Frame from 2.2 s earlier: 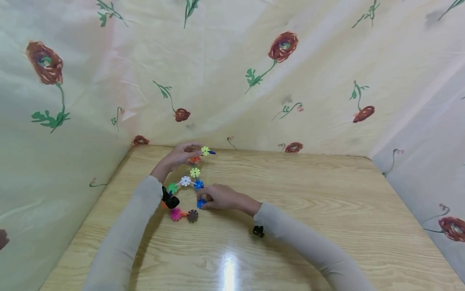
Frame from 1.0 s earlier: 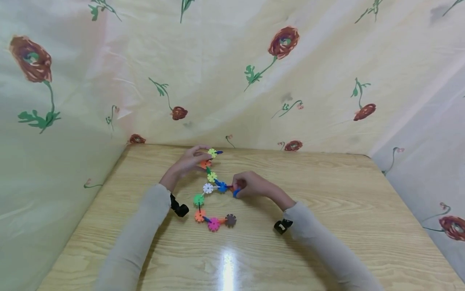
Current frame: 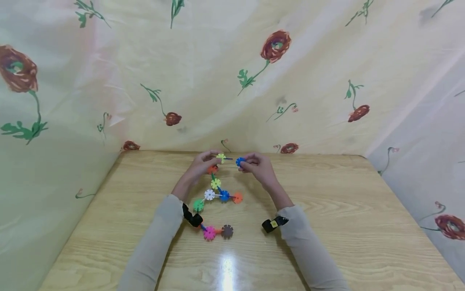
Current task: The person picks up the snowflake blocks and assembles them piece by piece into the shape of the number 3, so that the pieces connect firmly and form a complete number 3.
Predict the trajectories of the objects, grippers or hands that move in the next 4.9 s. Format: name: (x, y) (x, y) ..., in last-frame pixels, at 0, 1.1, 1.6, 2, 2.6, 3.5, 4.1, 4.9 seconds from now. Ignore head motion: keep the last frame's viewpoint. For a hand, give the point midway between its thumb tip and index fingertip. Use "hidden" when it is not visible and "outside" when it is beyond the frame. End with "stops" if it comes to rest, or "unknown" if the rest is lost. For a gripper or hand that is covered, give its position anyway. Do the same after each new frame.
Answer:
multicolored snowflake block assembly: (210, 195) (211, 198) (211, 199) (212, 198) (212, 200) (210, 201) (211, 203) (220, 191)
blue snowflake block: (240, 162) (240, 161) (239, 161) (239, 161) (240, 164) (239, 166) (241, 170) (254, 167)
left hand: (230, 156) (233, 158) (233, 159) (235, 161) (236, 163) (237, 164) (239, 166) (222, 173)
right hand: (249, 162) (249, 161) (248, 160) (247, 159) (248, 161) (247, 163) (250, 170) (263, 166)

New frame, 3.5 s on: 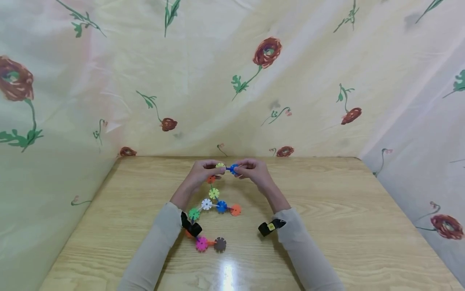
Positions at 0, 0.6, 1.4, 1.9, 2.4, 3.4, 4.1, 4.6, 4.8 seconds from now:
multicolored snowflake block assembly: (206, 205) (207, 207) (216, 194) (225, 188) (230, 188) (232, 186) (233, 183) (236, 184) (237, 184)
blue snowflake block: (234, 169) (236, 173) (250, 170) (262, 169) (267, 171) (270, 183) (271, 196) (271, 207) (271, 208)
left hand: (232, 167) (235, 169) (218, 177) (212, 188) (214, 197) (212, 182) (216, 174) (221, 171) (221, 171)
right hand: (242, 167) (245, 173) (259, 169) (271, 168) (277, 169) (280, 184) (279, 199) (281, 209) (281, 210)

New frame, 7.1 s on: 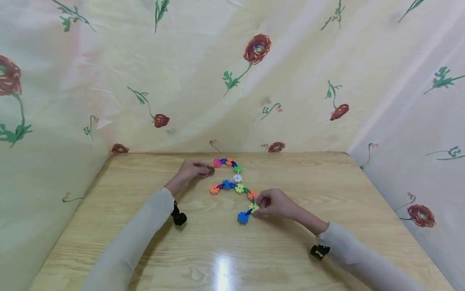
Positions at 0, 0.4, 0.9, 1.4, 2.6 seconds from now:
blue snowflake block: (243, 217) (242, 218) (242, 218) (238, 219) (232, 221)
right hand: (264, 212) (265, 209) (260, 196) (258, 200) (256, 204)

